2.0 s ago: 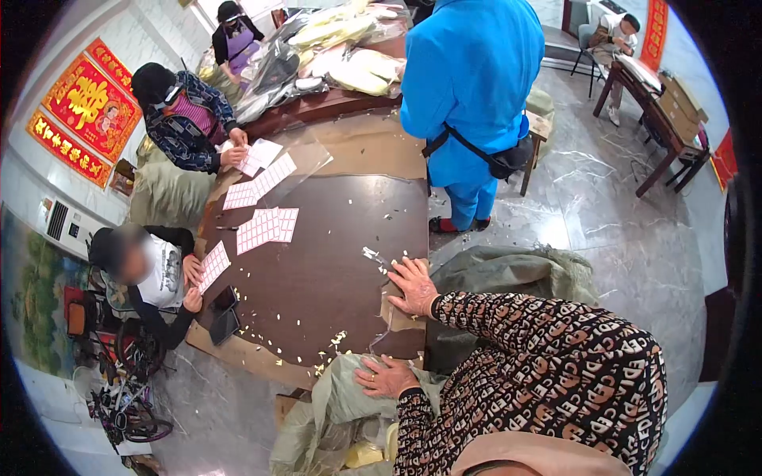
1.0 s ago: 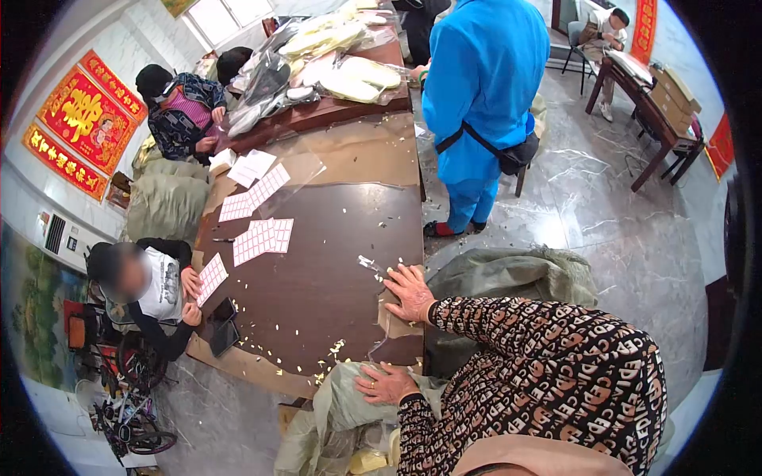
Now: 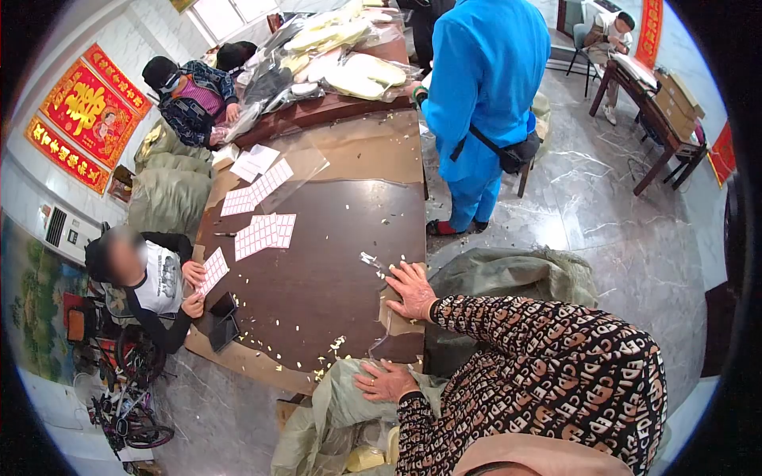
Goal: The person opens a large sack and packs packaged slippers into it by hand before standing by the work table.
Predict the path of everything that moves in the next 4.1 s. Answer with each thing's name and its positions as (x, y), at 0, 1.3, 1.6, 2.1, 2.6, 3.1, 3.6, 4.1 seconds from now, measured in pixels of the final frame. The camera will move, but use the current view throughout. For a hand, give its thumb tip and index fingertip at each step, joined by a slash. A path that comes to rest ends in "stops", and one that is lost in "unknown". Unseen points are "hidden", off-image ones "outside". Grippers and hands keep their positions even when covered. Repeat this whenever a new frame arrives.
large green woven sack: (345, 424) (345, 424) (345, 424) (345, 424) (345, 424) (345, 424) (345, 424) (354, 457)
bagged pair of yellow slippers: (366, 76) (366, 76) (366, 76) (366, 76) (366, 76) (366, 76) (366, 76) (309, 292)

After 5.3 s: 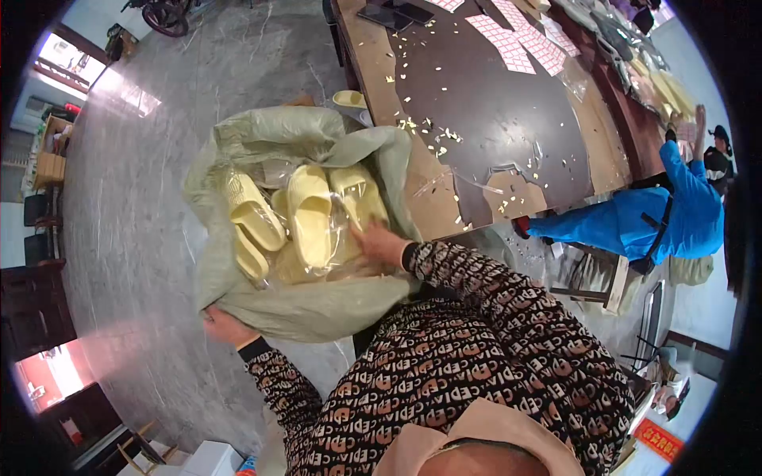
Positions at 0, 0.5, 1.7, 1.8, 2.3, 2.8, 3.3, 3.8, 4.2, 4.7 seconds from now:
large green woven sack: (304, 226) (311, 222) (364, 189) (383, 188) (402, 168) (398, 161) stops
bagged pair of yellow slippers: (333, 217) (339, 206) (354, 189) stops
left hand: (209, 298)/(211, 294) (233, 267)/(211, 267) (384, 76)/(370, 70) (416, 107)/(399, 91) (452, 176)/(438, 151) stops
right hand: (366, 246)/(353, 229) (372, 258)/(357, 250) (417, 257)/(411, 217) (418, 255)/(413, 216) (488, 188)/(514, 172) stops

